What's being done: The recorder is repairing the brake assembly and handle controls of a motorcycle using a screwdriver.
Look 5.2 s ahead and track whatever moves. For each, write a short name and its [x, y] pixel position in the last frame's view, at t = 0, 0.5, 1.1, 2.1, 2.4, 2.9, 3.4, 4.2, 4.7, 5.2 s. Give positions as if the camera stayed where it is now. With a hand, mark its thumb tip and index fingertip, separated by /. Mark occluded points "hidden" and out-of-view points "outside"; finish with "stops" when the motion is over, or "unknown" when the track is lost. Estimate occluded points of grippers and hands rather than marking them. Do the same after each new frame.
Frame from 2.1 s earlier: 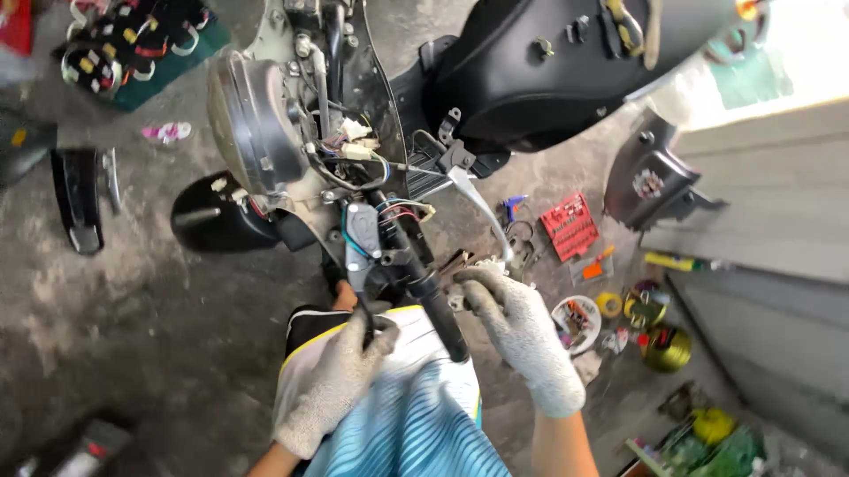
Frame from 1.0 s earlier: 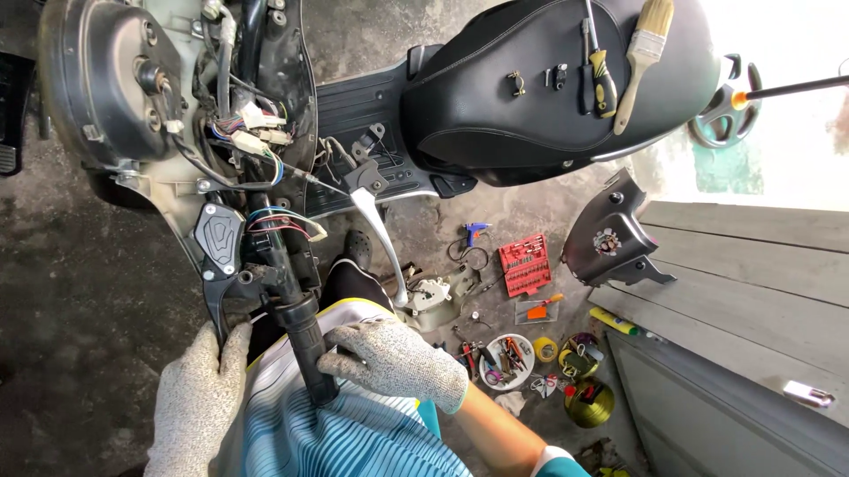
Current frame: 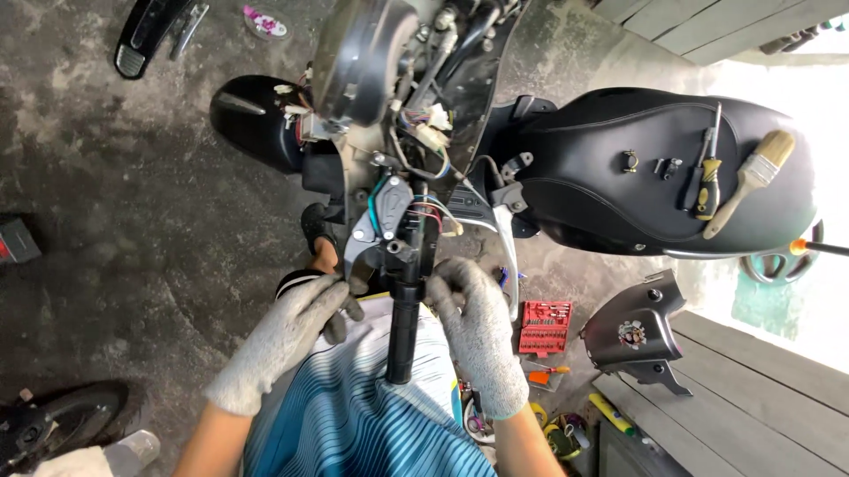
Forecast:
black brake lever with teal fluid reservoir: [379, 228] [388, 236] [412, 240] [395, 233] [388, 235] [360, 305] [368, 293] [385, 285] [383, 287] [364, 299]
left hand: [345, 288]/[355, 291] [356, 277]/[367, 306] [378, 287]/[387, 311] [360, 286]/[369, 282] [355, 295]/[360, 288] [336, 341]/[343, 351] [348, 339]/[350, 337] [350, 329]/[348, 333] [355, 334]/[355, 331] [347, 337]/[354, 329]
right hand: [429, 284]/[435, 277] [399, 272]/[420, 248] [413, 271]/[433, 252] [452, 265]/[452, 242] [451, 289]/[452, 267] [439, 311]/[424, 298] [430, 332]/[415, 318] [434, 331]/[422, 320] [428, 330]/[412, 321] [433, 334]/[414, 334]

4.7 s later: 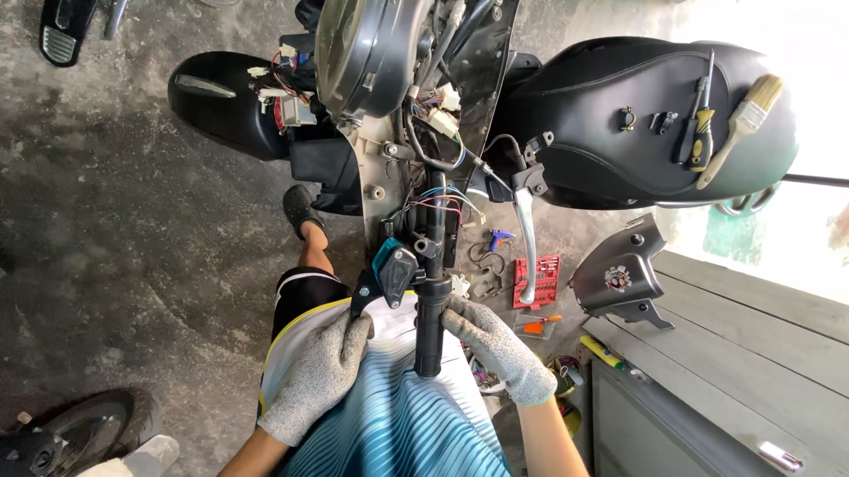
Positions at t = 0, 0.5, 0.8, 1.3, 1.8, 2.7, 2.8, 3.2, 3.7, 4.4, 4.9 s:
black brake lever with teal fluid reservoir: [387, 276] [367, 289] [362, 309] [370, 316] [400, 322] [398, 315] [399, 317] [343, 329] [214, 269] [194, 248] [367, 292]
left hand: [366, 328]/[364, 323] [357, 330]/[361, 320] [353, 345]/[360, 339] [364, 354]/[375, 365] [388, 356]/[395, 378] [387, 377]/[393, 353] [383, 365]/[388, 353] [332, 348]/[318, 338] [195, 283]/[197, 269] [159, 270]/[172, 274] [321, 322]/[325, 301]
right hand: [442, 318]/[422, 308] [447, 321]/[425, 320] [450, 322]/[426, 310] [454, 321]/[430, 310] [451, 321]/[432, 306] [461, 312]/[434, 295] [464, 298]/[439, 292] [474, 288]/[481, 287] [460, 278]/[452, 249] [441, 287]/[427, 279] [445, 333]/[465, 311]

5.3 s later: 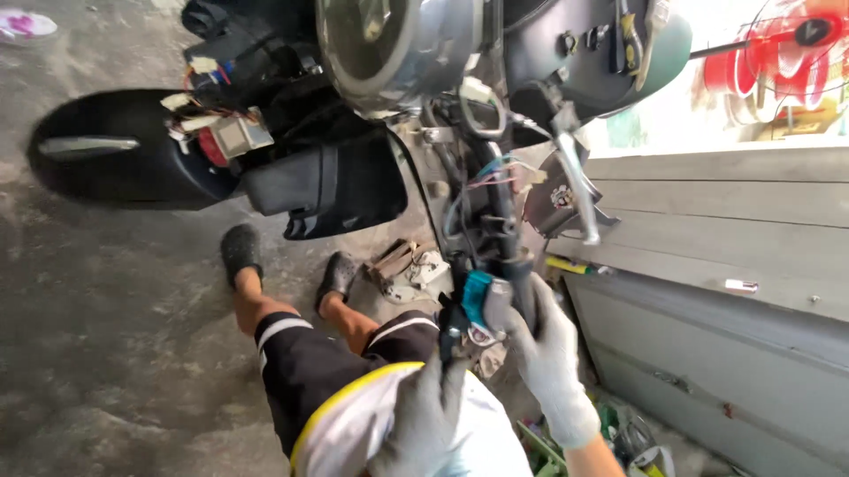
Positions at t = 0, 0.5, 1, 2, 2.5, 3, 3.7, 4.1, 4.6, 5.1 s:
black brake lever with teal fluid reservoir: [472, 309] [504, 276] [507, 275] hidden hidden [489, 288] [471, 259] [483, 253] [494, 232] [482, 222]
left hand: [461, 360]/[458, 347] [476, 340]/[461, 336] [486, 343]/[472, 336] unknown
right hand: [509, 314]/[529, 273] [545, 305]/[553, 295] [533, 295]/[540, 274] [556, 290]/[560, 269] [532, 303]/[527, 282] [535, 301]/[539, 269] [379, 351]/[365, 355] [390, 342]/[374, 345] [420, 354]/[406, 343] [419, 345]/[416, 338]

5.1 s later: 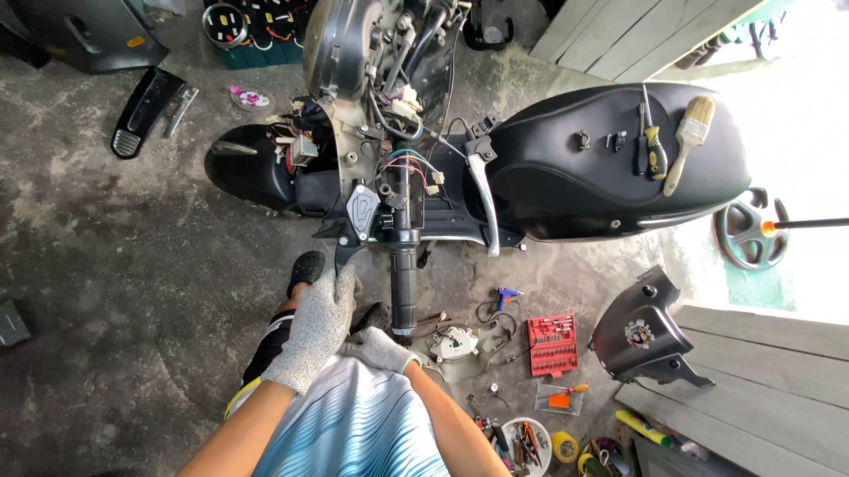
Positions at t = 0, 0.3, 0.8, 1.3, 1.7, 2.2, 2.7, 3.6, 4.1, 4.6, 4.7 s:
black brake lever with teal fluid reservoir: [359, 221] [342, 196] [364, 167] [341, 157] [347, 165] [366, 162] [365, 162] [372, 186] [375, 194] [379, 203] [379, 204]
left hand: [353, 278]/[353, 283] [338, 248]/[340, 277] [351, 219]/[343, 237] [333, 212]/[338, 232] [317, 211]/[297, 231] [342, 214]/[323, 236] [329, 208]/[353, 230] [365, 265]/[361, 261] [364, 256]/[366, 260] [370, 304]/[378, 270] [378, 301]/[382, 271]
right hand: [338, 351]/[347, 352] [379, 306]/[378, 308] [446, 342]/[437, 351] [421, 347]/[413, 352] [434, 352]/[427, 357] [427, 349]/[418, 355] [437, 346]/[428, 351] [376, 200]/[379, 135] [398, 170]/[362, 151] [400, 182]/[365, 168] [398, 180]/[362, 167]

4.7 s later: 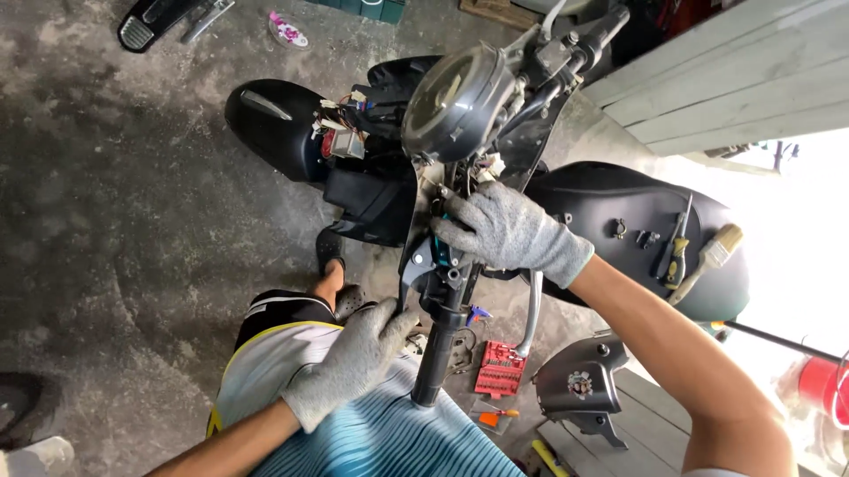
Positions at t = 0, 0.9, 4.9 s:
black brake lever with teal fluid reservoir: [434, 252] [435, 265] [482, 403]
left hand: [397, 341]/[411, 313] [434, 317]/[429, 333] outside/[580, 18]
right hand: [466, 242]/[437, 220] [469, 252]/[442, 233] [414, 412]/[403, 436]

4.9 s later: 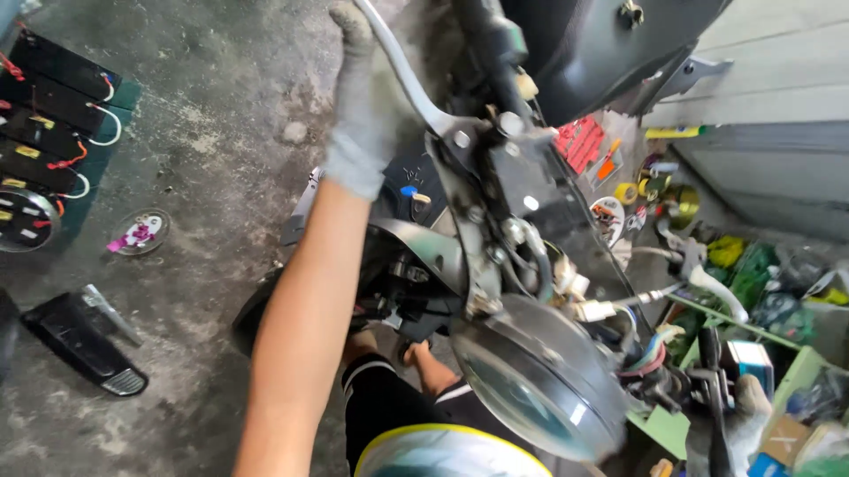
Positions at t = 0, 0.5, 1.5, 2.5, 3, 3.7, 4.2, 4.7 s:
black brake lever with teal fluid reservoir: [730, 374] [661, 329] [727, 309] [811, 410] outside [818, 363] outside [794, 272]
left hand: [325, 27]/outside [149, 412]/[187, 395] [453, 416]/[434, 395] outside [765, 452]/[760, 468] [738, 435]/[703, 459] [830, 394]/[811, 365] [753, 351]/[733, 318]
right hand: [707, 449]/[712, 460] [671, 343]/[663, 331] [757, 323]/[711, 282] [832, 402]/[844, 401] outside outside/[843, 340] outside [809, 223]/[806, 249]

